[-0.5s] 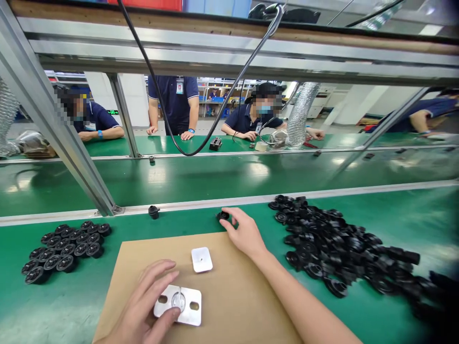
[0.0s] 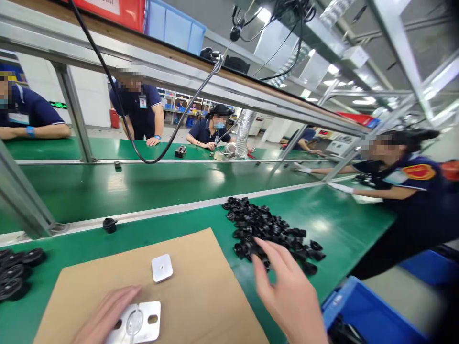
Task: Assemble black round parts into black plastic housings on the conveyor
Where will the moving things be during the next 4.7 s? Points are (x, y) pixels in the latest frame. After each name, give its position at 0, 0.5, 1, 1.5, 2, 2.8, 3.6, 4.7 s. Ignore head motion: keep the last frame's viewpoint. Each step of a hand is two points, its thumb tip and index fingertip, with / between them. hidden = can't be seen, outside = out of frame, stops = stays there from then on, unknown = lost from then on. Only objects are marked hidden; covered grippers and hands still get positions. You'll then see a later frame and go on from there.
square metal press cap: (162, 268) (162, 268) (162, 268) (162, 268) (162, 268) (162, 268) (164, 267) (144, 303)
slotted metal fixture base: (139, 322) (144, 324) (139, 323) (140, 311) (138, 316) (138, 315) (140, 319) (130, 306)
black housing with round insert: (109, 225) (109, 225) (113, 228) (153, 277) (144, 298) (143, 299) (144, 316) hidden

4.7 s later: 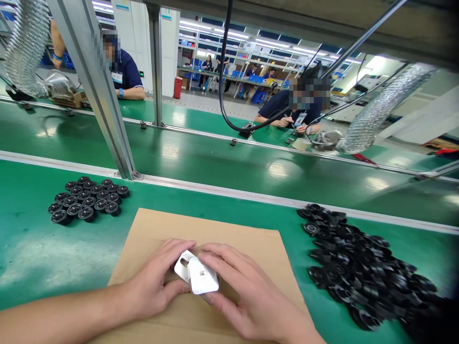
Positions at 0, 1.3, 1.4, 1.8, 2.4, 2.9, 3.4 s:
square metal press cap: (202, 275) (203, 278) (203, 279) (204, 278) (202, 284) (206, 297) (202, 283)
slotted metal fixture base: (189, 270) (189, 270) (189, 271) (189, 271) (189, 273) (189, 283) (191, 271)
left hand: (189, 280)/(197, 245) (189, 286)/(194, 241) (189, 288)/(194, 242) (189, 286)/(193, 242) (183, 286)/(193, 242) (181, 299)/(201, 251) (190, 313)/(196, 236)
right hand: (213, 292)/(198, 256) (197, 307)/(197, 246) (196, 314)/(197, 247) (202, 308)/(200, 247) (192, 296)/(203, 250) (205, 317)/(191, 276) (205, 307)/(203, 264)

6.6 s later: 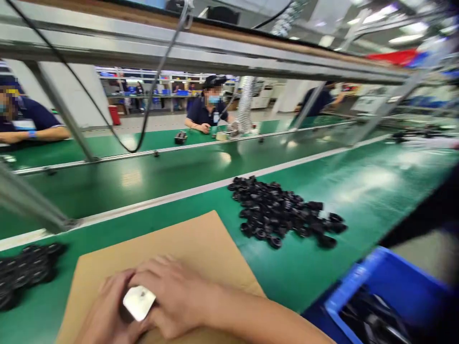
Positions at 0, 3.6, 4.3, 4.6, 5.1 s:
square metal press cap: (139, 302) (174, 238) stops
left hand: (153, 315)/(140, 279) (155, 263)/(152, 251) (164, 268)/(159, 252) (164, 267)/(161, 250) (158, 264)/(158, 245)

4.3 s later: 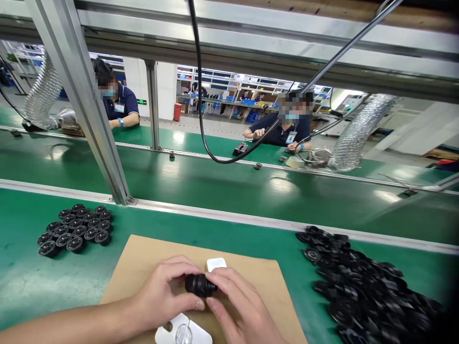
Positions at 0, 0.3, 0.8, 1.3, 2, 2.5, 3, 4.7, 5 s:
black plastic housing: (205, 286) (204, 285) (205, 285) (204, 285) (205, 285) (207, 291) (208, 289) (246, 237) (246, 237)
left hand: (208, 309)/(204, 282) (208, 307)/(209, 283) (203, 300)/(206, 273) (203, 303)/(203, 273) (203, 302)/(203, 273) (205, 309)/(206, 282) (204, 306)/(206, 276) unknown
right hand: (218, 295)/(206, 280) (218, 293)/(205, 280) (220, 291)/(208, 280) (220, 291)/(208, 282) (216, 293)/(207, 283) (217, 299)/(214, 293) (218, 296)/(213, 286) (322, 244)/(322, 237) (299, 241)/(298, 235)

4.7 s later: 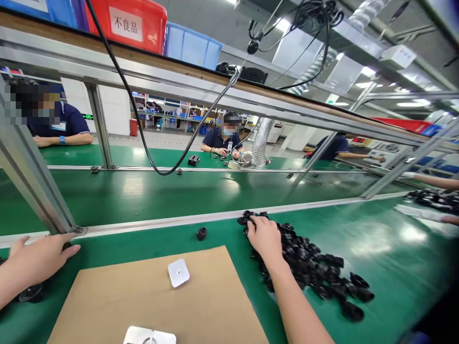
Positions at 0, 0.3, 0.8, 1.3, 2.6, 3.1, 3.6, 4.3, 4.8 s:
black round part: hidden (103, 252) (110, 249) (153, 287) (151, 294) stops
black plastic housing: hidden hidden (231, 226) (213, 230) (159, 290) stops
right hand: (250, 222)/(250, 217) (238, 225)/(237, 220) (230, 224)/(231, 218) (216, 235)/(216, 231) (174, 294)/(165, 288) (169, 301)/(162, 289) (167, 301)/(161, 288) (165, 302)/(160, 284) (169, 296)/(163, 290)

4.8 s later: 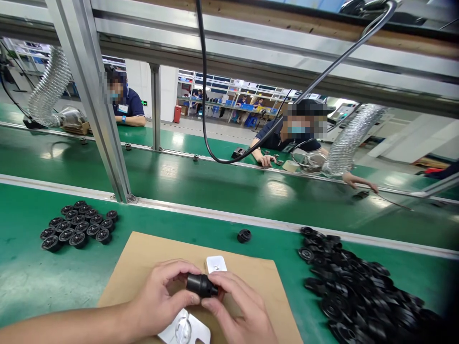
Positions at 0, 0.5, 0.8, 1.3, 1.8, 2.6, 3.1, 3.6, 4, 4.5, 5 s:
black round part: (192, 284) (193, 288) (195, 294) (196, 284) hidden hidden hidden hidden hidden hidden hidden
black plastic housing: (205, 287) (205, 290) (206, 297) (208, 285) (257, 254) (245, 234) stops
black round part: hidden hidden hidden hidden hidden hidden hidden (175, 259) (182, 261) (193, 280) (194, 280)
black plastic housing: hidden hidden hidden hidden hidden hidden hidden hidden (290, 253) (215, 280) (206, 281)
left hand: (197, 296)/(202, 278) (200, 304)/(200, 283) (201, 309)/(204, 286) (198, 299)/(203, 283) (184, 290)/(205, 295) (158, 252)/(166, 256) (117, 219)/(116, 212) (171, 263)/(183, 260) (185, 275)/(188, 259) (199, 300)/(201, 276) (202, 293)/(207, 271)
right hand: (212, 293)/(207, 285) (212, 305)/(211, 279) (220, 296)/(215, 301) (217, 293)/(207, 277) (255, 256)/(256, 252) unknown

